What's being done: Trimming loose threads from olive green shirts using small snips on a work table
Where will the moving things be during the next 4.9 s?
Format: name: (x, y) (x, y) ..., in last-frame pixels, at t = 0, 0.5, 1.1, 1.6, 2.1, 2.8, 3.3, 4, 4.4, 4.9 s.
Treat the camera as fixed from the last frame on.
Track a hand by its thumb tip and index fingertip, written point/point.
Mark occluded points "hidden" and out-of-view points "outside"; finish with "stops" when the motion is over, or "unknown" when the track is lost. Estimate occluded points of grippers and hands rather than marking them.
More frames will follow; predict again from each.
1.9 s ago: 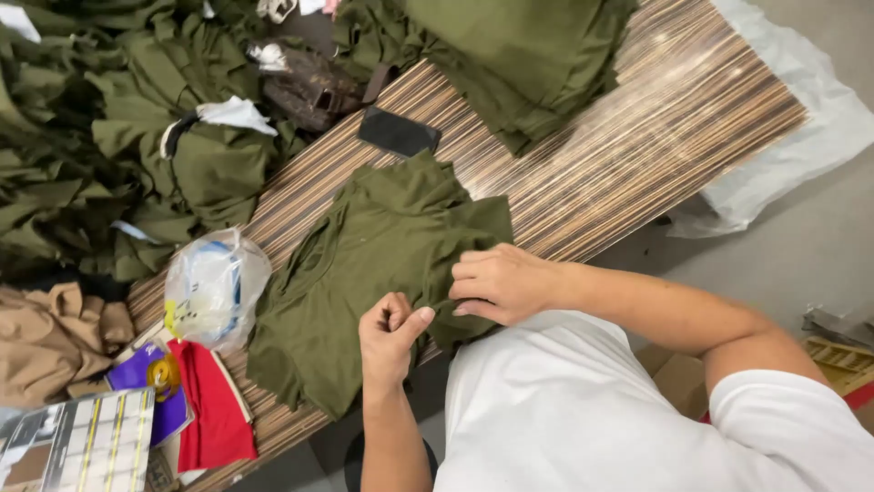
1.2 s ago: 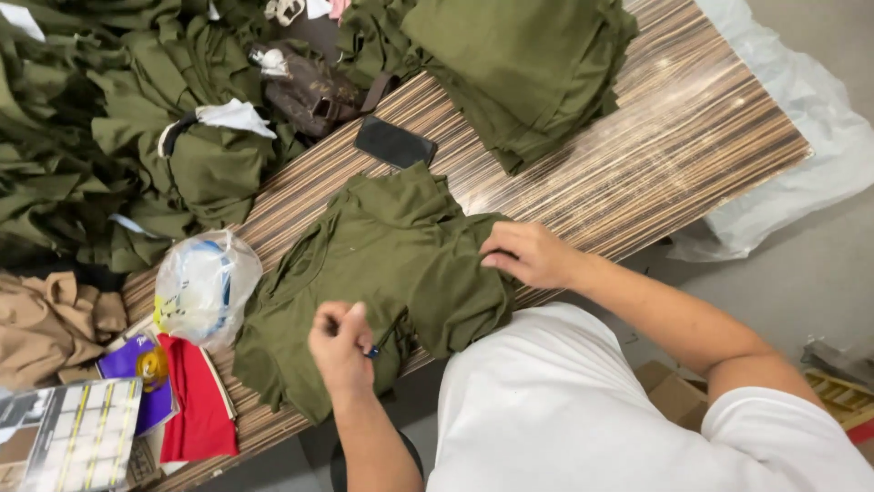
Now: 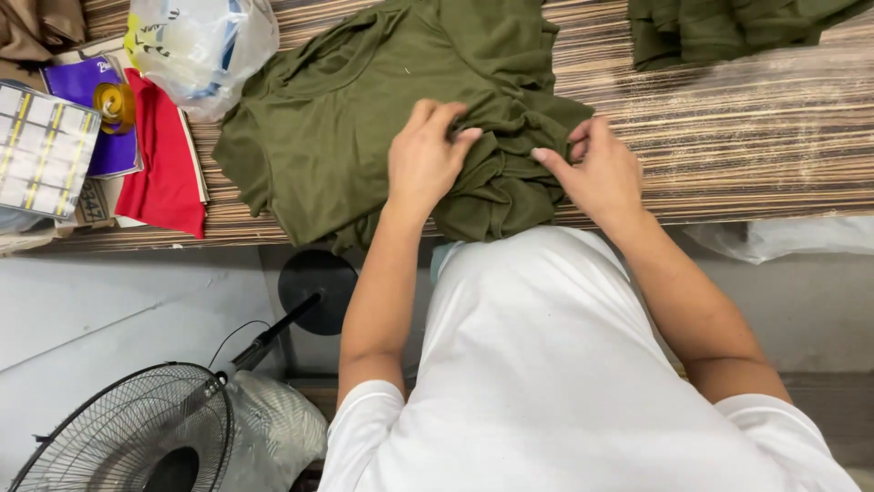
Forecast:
small thread snips: (400, 166) (362, 157) (454, 166) (541, 174) (536, 167) (537, 165) (537, 165) (491, 221) (464, 182) (491, 176)
left hand: (476, 133)/(461, 112) (390, 155)/(389, 142) (462, 168)/(461, 126) (546, 190)/(536, 148) (542, 185)/(528, 149) (541, 183)/(527, 146) (541, 183)/(526, 148) (525, 215)/(492, 183) (489, 166)/(484, 156) (513, 167)/(519, 172)
right hand: (541, 156)/(579, 142) (598, 154)/(589, 142) (547, 146)/(540, 141) (554, 147)/(543, 148) (552, 145)/(541, 153) (549, 148)/(539, 158) (549, 149)/(541, 160) (530, 162)/(514, 160) (536, 166)/(524, 153) (546, 161)/(517, 146)

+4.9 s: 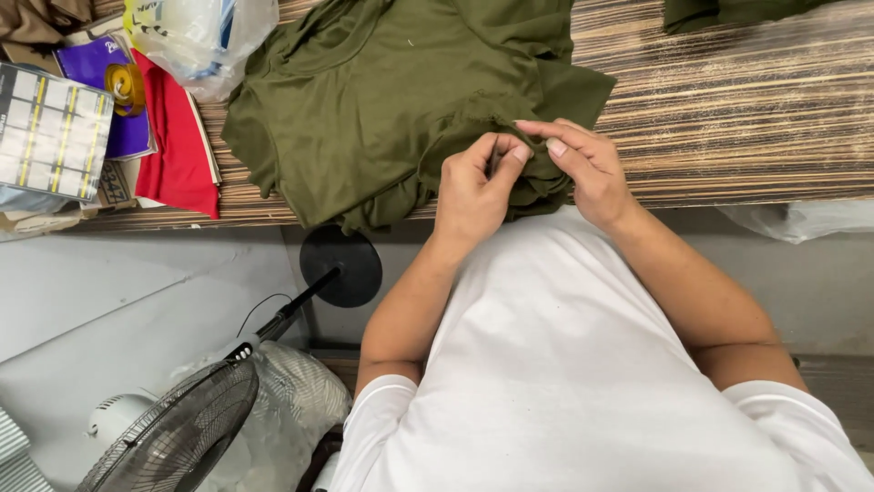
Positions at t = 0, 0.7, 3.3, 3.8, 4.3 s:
olive green shirt: (417, 112) (419, 101) (393, 124) (386, 122) (370, 132)
small thread snips: (493, 160) (360, 156) hidden (431, 129) hidden
left hand: (517, 150)/(523, 155) (386, 125)/(394, 156) (451, 129)/(447, 105) (436, 123)/(430, 108) outside/(235, 39)
right hand: (553, 143)/(522, 127) (571, 126)/(562, 122) unknown

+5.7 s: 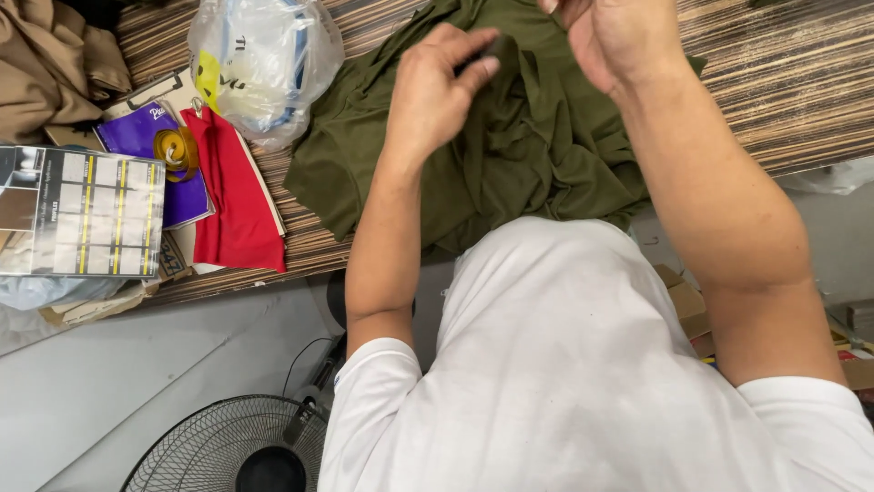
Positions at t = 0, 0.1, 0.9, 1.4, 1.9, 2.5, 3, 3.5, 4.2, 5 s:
olive green shirt: (485, 137) (478, 136) (475, 151) (496, 147) (497, 149) (515, 155) (515, 155) (489, 145) (580, 141) (680, 147)
small thread snips: (481, 55) (428, 49) (416, 119) (520, 134) (596, 87) (505, 79) (515, 102) (523, 121) (561, 176) (574, 318)
left hand: (495, 61)/(496, 29) (446, 50)/(435, 29) (440, 101)/(430, 110) (546, 133)/(526, 127) (602, 104)/(591, 66) (568, 76)/(520, 19) unknown

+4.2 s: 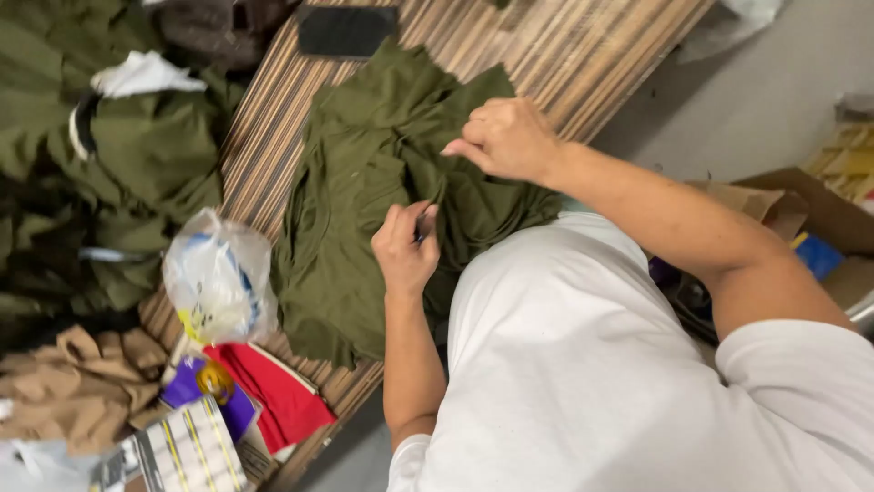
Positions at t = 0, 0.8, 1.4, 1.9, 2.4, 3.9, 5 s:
olive green shirt: (389, 205) (477, 160) (494, 169) (441, 187) (435, 174) (409, 169) (353, 229)
small thread snips: (421, 225) (490, 334) (356, 287) (318, 311) (321, 284) (377, 237) (186, 283)
left hand: (426, 209)/(428, 207) (470, 319)/(477, 296) (379, 257)/(352, 255) (336, 274)/(317, 280) (343, 250)/(321, 258) (393, 215)/(414, 211) (187, 252)/(202, 248)
right hand: (448, 155)/(487, 155) (614, 272)/(640, 280) (747, 104)/(758, 106) (823, 163)/(817, 163) (714, 146)/(702, 155) (606, 110)/(597, 87) (443, 129)/(452, 138)

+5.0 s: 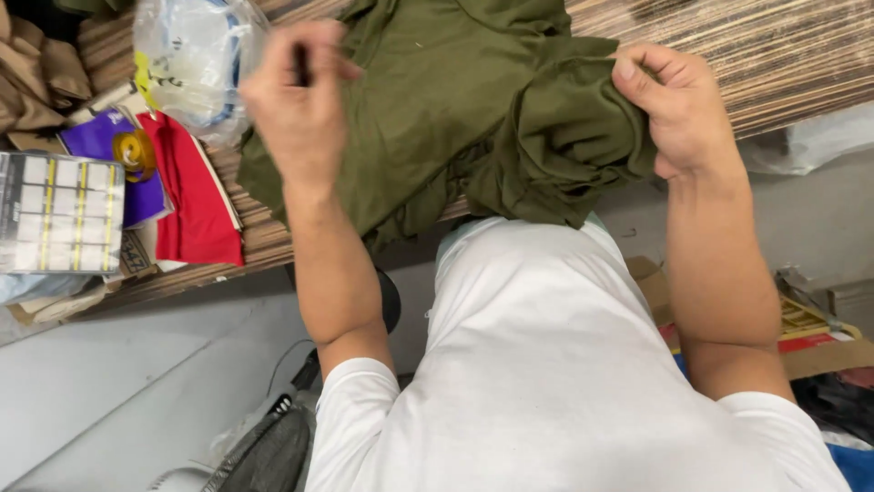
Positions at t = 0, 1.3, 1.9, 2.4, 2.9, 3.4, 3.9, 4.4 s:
olive green shirt: (451, 116) (457, 93) (445, 102) (445, 104) (444, 104) (442, 107) (442, 107) (461, 107)
small thread snips: (300, 64) (507, 107) (573, 106) (570, 110) (580, 110) (573, 101) (553, 124) (430, 94)
left hand: (325, 28)/(332, 36) (547, 98)/(515, 59) (581, 125)/(564, 76) (576, 124)/(558, 75) (587, 126)/(571, 78) (580, 117)/(562, 71) (578, 103)/(574, 76) (446, 62)/(452, 71)
right hand: (618, 61)/(614, 77) (603, 79)/(582, 78) (603, 93)/(571, 86) (603, 95)/(572, 87) (602, 95)/(570, 86) (598, 103)/(567, 92) (592, 104)/(564, 98) (589, 108)/(564, 105)

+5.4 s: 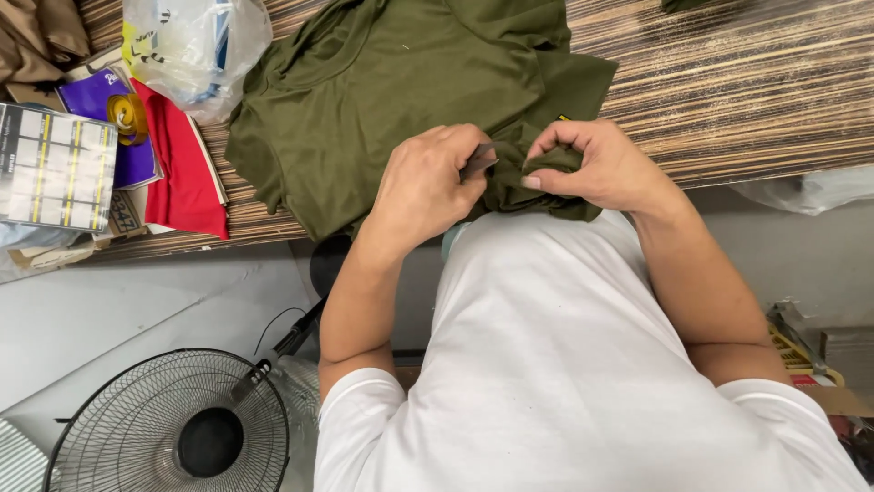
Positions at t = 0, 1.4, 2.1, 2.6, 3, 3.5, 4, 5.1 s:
olive green shirt: (417, 109) (402, 121) (407, 122) (411, 127) (419, 124) (420, 114) stops
small thread snips: (478, 160) (421, 125) (515, 156) (514, 150) (392, 179) (473, 155) (470, 175) (518, 144)
left hand: (481, 176)/(481, 162) (445, 104)/(466, 143) (544, 156)/(528, 150) (544, 138)/(541, 132) (436, 176)/(431, 186) (508, 152)/(509, 169) (492, 170)/(473, 121) (532, 163)/(509, 119)
right hand: (523, 179)/(527, 162) (520, 173)/(522, 169) (579, 98)/(570, 94) (588, 110)/(575, 108) (642, 129)/(627, 124) (547, 167)/(546, 153) (541, 125)/(526, 115) (554, 134)/(536, 129)

